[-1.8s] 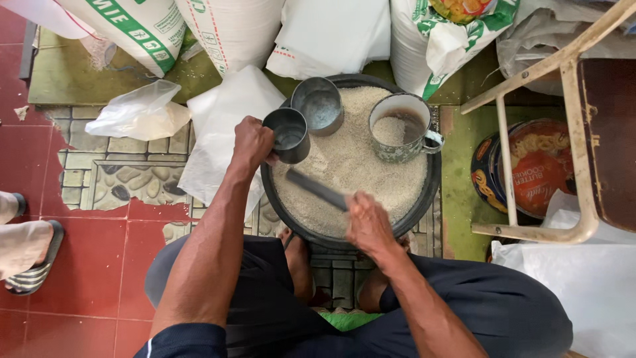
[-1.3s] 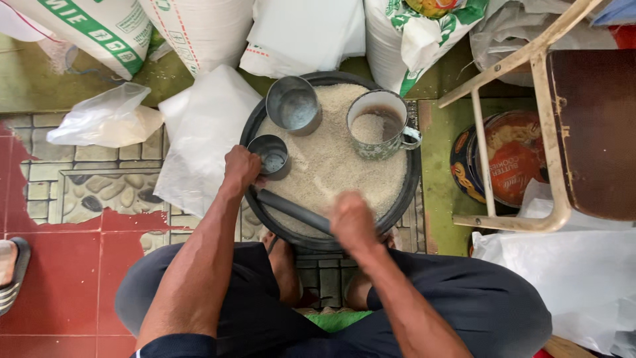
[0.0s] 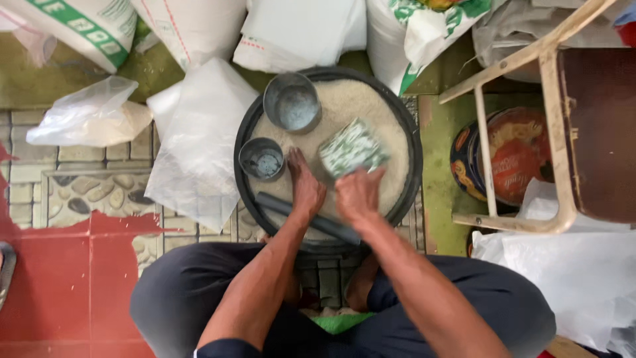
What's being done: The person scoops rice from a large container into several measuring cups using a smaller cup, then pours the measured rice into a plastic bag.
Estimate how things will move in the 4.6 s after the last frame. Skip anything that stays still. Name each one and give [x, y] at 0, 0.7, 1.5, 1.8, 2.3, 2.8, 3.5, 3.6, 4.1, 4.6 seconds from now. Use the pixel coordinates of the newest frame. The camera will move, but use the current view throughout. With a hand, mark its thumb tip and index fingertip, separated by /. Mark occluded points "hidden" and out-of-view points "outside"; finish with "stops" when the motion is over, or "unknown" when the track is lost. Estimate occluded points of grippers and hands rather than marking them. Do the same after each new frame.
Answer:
small dark metal measuring cup: [262, 159] [262, 159] [291, 160] [330, 167] [330, 165] [331, 170] stops
green and white enamel mug: [352, 151] [359, 162] [393, 148] [400, 151] [395, 156] [401, 147] [402, 144] [401, 143] [407, 136] [404, 136]
left hand: [320, 184]/[299, 154] [352, 179]/[349, 144] [281, 166]/[276, 158] [320, 176]/[315, 169] [323, 167]/[323, 170] [289, 143]/[287, 147] [222, 108]/[227, 112] [214, 105]/[224, 111] [207, 103]/[218, 115] [203, 99]/[217, 112]
right hand: [344, 187]/[348, 195] [366, 174]/[372, 185] [420, 162]/[428, 173] [418, 168]/[427, 178] [412, 170]/[419, 180] [405, 161]/[422, 176] [400, 156]/[422, 180] [401, 154]/[421, 179] [401, 158]/[429, 173] [398, 158]/[433, 177]

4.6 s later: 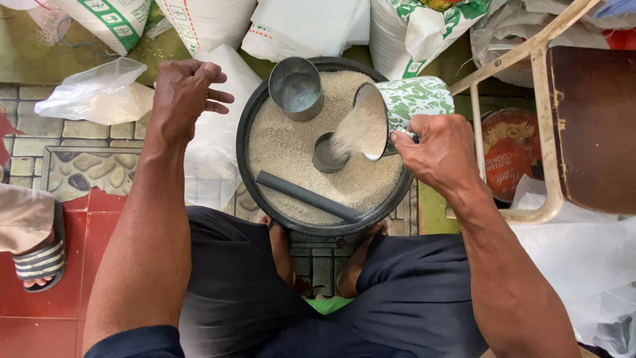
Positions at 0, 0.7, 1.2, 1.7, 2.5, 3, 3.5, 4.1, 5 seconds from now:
right hand: [396, 133]/[428, 150] [393, 135]/[420, 151] [389, 135]/[416, 152] [388, 135]/[411, 154] [384, 140]/[407, 158] [390, 137]/[408, 149] [380, 139]/[399, 151] [383, 142]/[402, 149] [429, 118]/[443, 128]

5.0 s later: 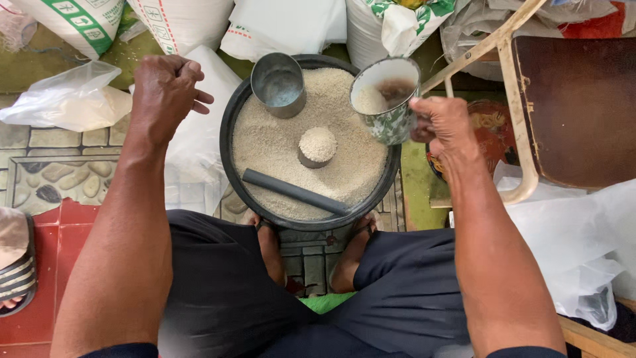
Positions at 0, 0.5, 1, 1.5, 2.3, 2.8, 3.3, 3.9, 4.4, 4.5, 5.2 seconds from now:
small dark metal measuring cup: [317, 148] [317, 148] [317, 148] [317, 148] [317, 148] [317, 148] [317, 148] [317, 148] [317, 148] [317, 148] [321, 161]
wide gray metal measuring cup: [278, 85] [278, 85] [278, 85] [278, 85] [278, 85] [278, 85] [278, 85] [278, 85] [281, 83] [281, 83] [290, 122]
green and white enamel mug: [387, 100] [366, 109] stops
dark gray leveling pipe: [296, 193] [296, 193] [296, 193] [294, 191] [309, 157] [327, 143] [309, 152] [281, 189] [292, 192] stops
left hand: [197, 64]/[206, 80] [211, 76]/[216, 85] [224, 80]/[229, 91] [235, 96]/[237, 102] [279, 138]/[281, 138] [295, 126]/[293, 133] [279, 112]/[285, 131] [253, 159]/[244, 163] [272, 89]/[254, 98] [273, 87]/[254, 87] [272, 123]/[267, 120]
right hand: [410, 106]/[423, 114] [391, 121]/[400, 131] [409, 108]/[405, 119] [310, 205]/[316, 198] [333, 188]/[333, 169] [344, 175]/[346, 160] [335, 184]/[332, 170] [299, 211]/[298, 197] [307, 176]/[337, 150] [302, 173]/[335, 146] [305, 170]/[335, 144]

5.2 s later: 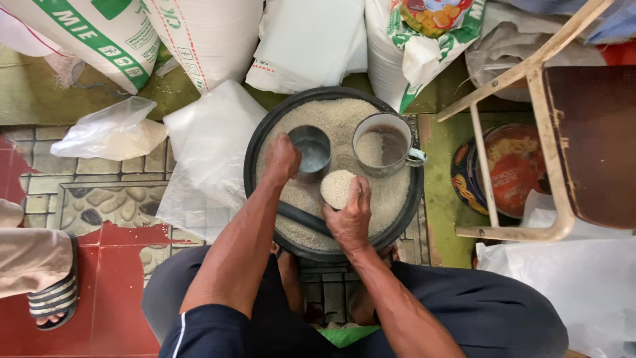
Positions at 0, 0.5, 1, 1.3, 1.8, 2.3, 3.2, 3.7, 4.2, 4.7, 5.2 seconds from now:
small dark metal measuring cup: [339, 191] [366, 179] [367, 171] [368, 171] [364, 165] [371, 148] [366, 130] [364, 127] [367, 121] [368, 119] [372, 118]
wide gray metal measuring cup: [309, 152] [314, 172] stops
left hand: [292, 150]/[287, 147] [310, 138]/[301, 146] [351, 154]/[358, 157] [357, 148]/[362, 167] [334, 136]/[356, 161] [264, 109]/[271, 123] [240, 108]/[246, 126] [264, 96]/[267, 114] [226, 119]/[230, 132] [222, 124]/[226, 139] [232, 146]/[227, 161]
right hand: [323, 201]/[353, 176] [349, 197]/[385, 159] [340, 190]/[384, 151] [374, 176]/[401, 160] [377, 169]/[379, 158] [375, 150]/[394, 135] [373, 132]/[392, 116] [371, 134]/[378, 142] [372, 132]/[398, 108] [372, 132]/[399, 104] [372, 132]/[400, 102]

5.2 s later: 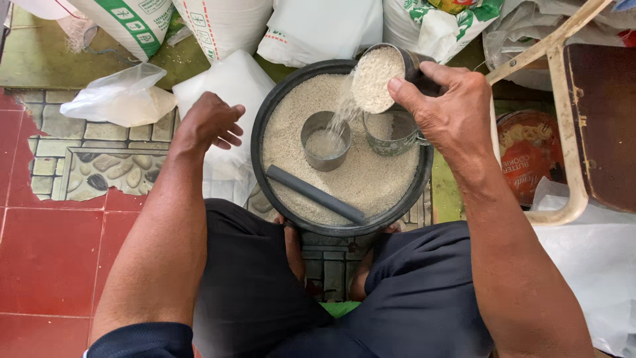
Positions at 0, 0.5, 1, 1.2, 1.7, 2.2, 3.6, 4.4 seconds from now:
small dark metal measuring cup: [390, 79] [385, 79] [384, 76] [386, 75] [387, 74] [391, 73] [395, 66] [389, 62]
left hand: [243, 110]/[238, 125] [236, 128]/[234, 135] [229, 133]/[233, 134] [225, 131]/[230, 133] stops
right hand: [391, 88]/[421, 62] [382, 86]/[411, 61] [383, 86]/[413, 59] [384, 85]/[416, 58] [380, 84]/[410, 56] [384, 83]/[417, 54] [383, 80]/[418, 51] [375, 80]/[410, 47]

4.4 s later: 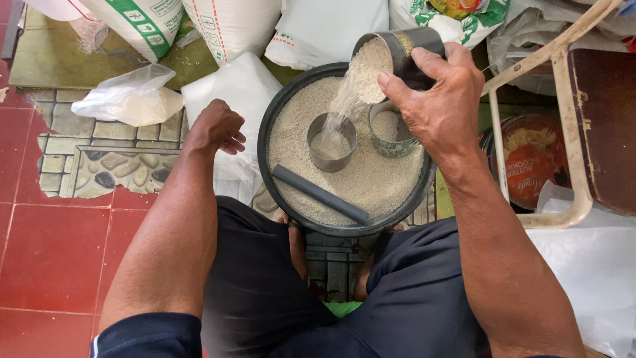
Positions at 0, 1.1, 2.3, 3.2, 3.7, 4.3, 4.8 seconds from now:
small dark metal measuring cup: [396, 64] [399, 59] [405, 53] [408, 50] [405, 49] stops

